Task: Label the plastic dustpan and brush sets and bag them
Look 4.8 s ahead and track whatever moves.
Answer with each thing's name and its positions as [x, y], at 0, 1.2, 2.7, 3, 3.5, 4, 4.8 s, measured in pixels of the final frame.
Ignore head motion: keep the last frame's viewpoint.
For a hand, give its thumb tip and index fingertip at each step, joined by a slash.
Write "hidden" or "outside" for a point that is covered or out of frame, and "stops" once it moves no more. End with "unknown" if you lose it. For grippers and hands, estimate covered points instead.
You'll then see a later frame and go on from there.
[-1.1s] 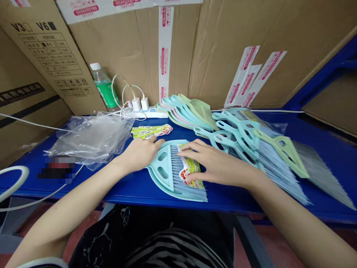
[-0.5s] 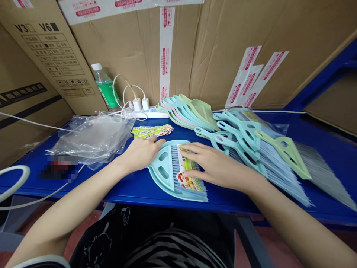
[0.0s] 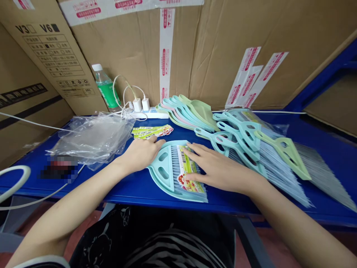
left hand: [159, 148]/[162, 144] [158, 149]/[162, 145] [158, 148]/[162, 144] [158, 149]/[162, 144] [158, 149]/[162, 143] [152, 141]/[149, 141] [143, 145]/[143, 145]
right hand: [182, 177]/[181, 148] [195, 183]/[179, 148] [186, 177]/[176, 159] [189, 174]/[174, 157] [186, 179]/[175, 154] [202, 147]/[201, 156] [198, 156]/[200, 165]

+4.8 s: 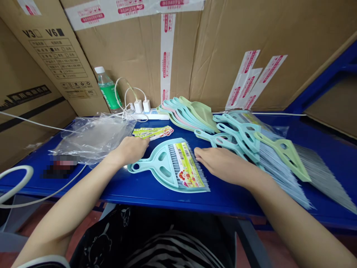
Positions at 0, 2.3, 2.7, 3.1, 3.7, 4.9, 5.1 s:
light blue dustpan and brush set: [172, 164] [179, 151] [185, 146] [180, 148] [178, 147] [175, 151] [174, 151]
yellow-green label card: [189, 165] [191, 149] [199, 145] [193, 147] [190, 147] [187, 151] [188, 152]
clear plastic bag: hidden [110, 148] [132, 155] [135, 155] [139, 153] [153, 152] [154, 152]
left hand: [144, 145]/[144, 146] [126, 136]/[126, 134] [135, 139]/[140, 137] [142, 136]/[146, 133] [136, 128]/[136, 131] [139, 142]/[144, 139] [138, 143]/[144, 139]
right hand: [198, 156]/[201, 166] [191, 145]/[183, 133] [196, 142]/[188, 127] [191, 144]/[184, 131] [190, 145]/[185, 130] [187, 148]/[180, 132] [187, 150]/[179, 133]

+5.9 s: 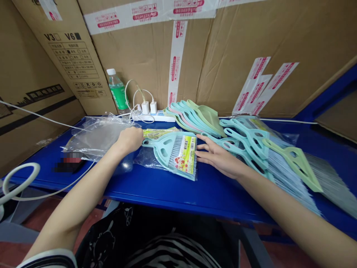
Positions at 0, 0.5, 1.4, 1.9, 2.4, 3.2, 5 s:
light blue dustpan and brush set: [172, 153] [167, 151] [163, 151] [165, 160] [167, 160] [168, 159] [179, 161]
yellow-green label card: [186, 155] [181, 153] [174, 155] [174, 172] [173, 173] [172, 170] [179, 176]
clear plastic bag: [166, 154] [167, 155] [166, 156] [168, 167] [171, 169] [171, 167] [182, 172]
left hand: [145, 139]/[144, 141] [134, 138]/[136, 138] [135, 134]/[137, 132] [145, 132]/[147, 131] [153, 138]/[153, 140] [154, 138]/[156, 137] [152, 142]/[156, 137]
right hand: [192, 150]/[192, 133] [192, 154]/[188, 141] [197, 152]/[188, 156] [193, 173]/[191, 183] [189, 183]/[177, 183] [186, 187]/[176, 181] [204, 158]/[192, 145]

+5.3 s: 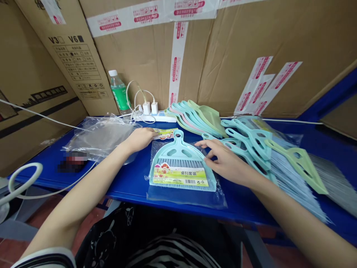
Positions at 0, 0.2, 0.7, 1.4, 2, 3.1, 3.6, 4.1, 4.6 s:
light blue dustpan and brush set: [180, 162] [180, 163] [182, 160] [180, 153] stops
yellow-green label card: [180, 176] [181, 177] [183, 176] [181, 167] [180, 164] stops
clear plastic bag: [183, 173] [183, 173] [184, 173] [181, 163] [180, 160] [181, 161] [181, 162] [181, 161] [180, 156]
right hand: [207, 159]/[193, 151] [207, 158]/[194, 153] [195, 193]/[193, 173] [199, 174]/[197, 170] [196, 169]/[199, 172] [203, 173]/[206, 177] [203, 174]/[206, 179] [192, 168]/[202, 179] [191, 162]/[202, 171]

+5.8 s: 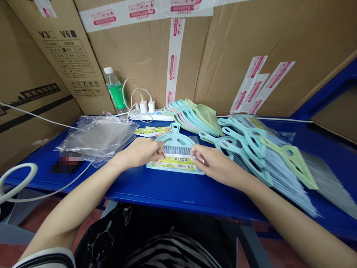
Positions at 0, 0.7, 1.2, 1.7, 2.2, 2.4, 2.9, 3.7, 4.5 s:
left hand: [160, 157]/[156, 156] [158, 157]/[153, 155] [154, 154]/[157, 156] [156, 159]/[176, 163] [160, 160]/[176, 164] [160, 161]/[176, 164] [160, 161]/[178, 163] [156, 156]/[171, 160] [144, 151]/[152, 159]
right hand: [194, 158]/[194, 160] [202, 161]/[194, 165] [202, 159]/[193, 164] [200, 157]/[192, 164] [188, 165]/[183, 171] [189, 164]/[182, 169] [190, 162]/[180, 166] [190, 161]/[178, 163] [196, 158]/[186, 167]

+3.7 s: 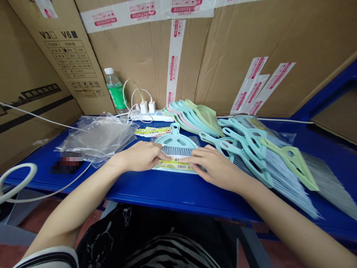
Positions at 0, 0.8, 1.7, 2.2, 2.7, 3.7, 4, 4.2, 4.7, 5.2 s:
light blue dustpan and brush set: [176, 150] [176, 150] [176, 150] [176, 150] [176, 150] [176, 150] [176, 149] [175, 149] [173, 149] [169, 153]
left hand: [156, 157]/[171, 161] [144, 152]/[153, 160] [167, 169]/[180, 171] [166, 163]/[178, 160] [163, 160]/[169, 161] [157, 157]/[150, 155] [157, 157]/[151, 155] [158, 156]/[150, 155] [158, 158]/[146, 156] [155, 131]/[150, 130]
right hand: [191, 162]/[178, 164] [197, 159]/[187, 167] [192, 168]/[182, 172] [189, 167]/[175, 162] [189, 163]/[184, 167] [199, 158]/[202, 162] [198, 158]/[198, 160] [198, 162]/[188, 150] [194, 155]/[185, 132] [198, 147]/[187, 128]

